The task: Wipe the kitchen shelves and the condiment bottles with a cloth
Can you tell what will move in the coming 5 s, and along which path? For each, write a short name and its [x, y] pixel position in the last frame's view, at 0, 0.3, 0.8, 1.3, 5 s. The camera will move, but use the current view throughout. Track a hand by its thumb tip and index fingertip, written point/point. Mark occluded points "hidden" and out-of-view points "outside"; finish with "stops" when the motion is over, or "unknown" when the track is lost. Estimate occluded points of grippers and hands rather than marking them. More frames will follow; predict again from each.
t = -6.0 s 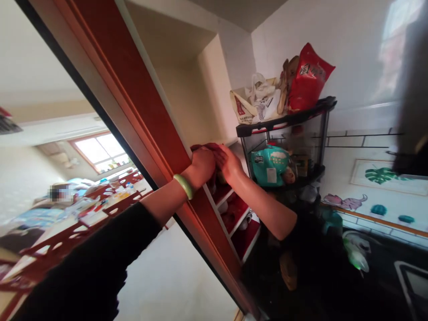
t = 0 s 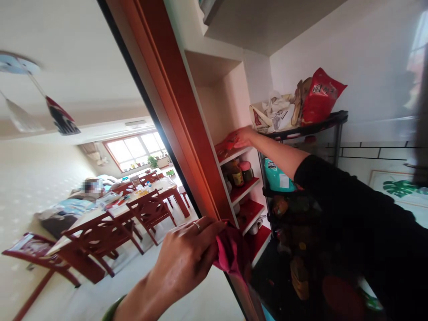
red cleaning cloth: [231, 251] [222, 245] [236, 229] [240, 193] [236, 149]
left hand: [212, 236]/[227, 225] [205, 233]/[217, 224] [219, 217]/[230, 210] [229, 183]/[239, 175] [238, 160]/[232, 156]
right hand: [235, 131]/[233, 137] [233, 140]/[237, 148] [236, 160]/[234, 149] [250, 169]/[228, 176] [235, 148]/[236, 148]

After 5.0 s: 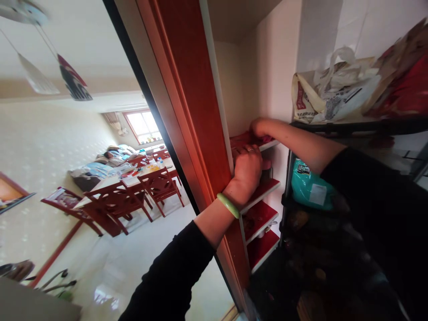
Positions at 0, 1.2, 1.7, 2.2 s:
red cleaning cloth: [257, 138] hidden [236, 139] [237, 140]
left hand: [259, 156]/[251, 149] [251, 156]/[250, 152] [252, 155]/[253, 146] [238, 164]/[231, 158]

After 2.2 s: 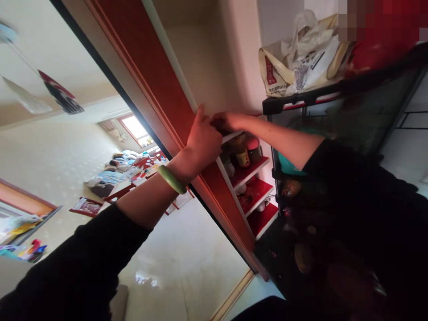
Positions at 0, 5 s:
red cleaning cloth: [219, 126] outside
left hand: [221, 147]/[214, 143] outside

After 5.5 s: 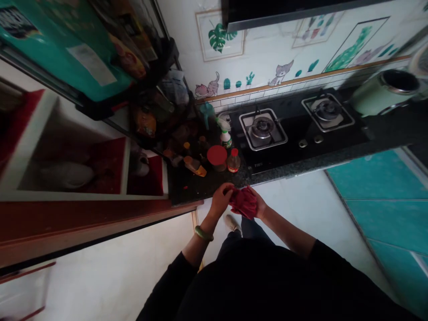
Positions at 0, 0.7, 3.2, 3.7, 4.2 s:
red cleaning cloth: [244, 202] [253, 174] [214, 169] [209, 174] [222, 192]
jar with wide red lid: [217, 158] [217, 158] hidden hidden [216, 171]
left hand: [232, 189]/[233, 186] [220, 175]/[210, 168] unknown
right hand: [246, 185]/[235, 192] [255, 166]/[252, 164] [210, 182]/[205, 180] [207, 181]/[207, 167] [222, 193]/[220, 188]

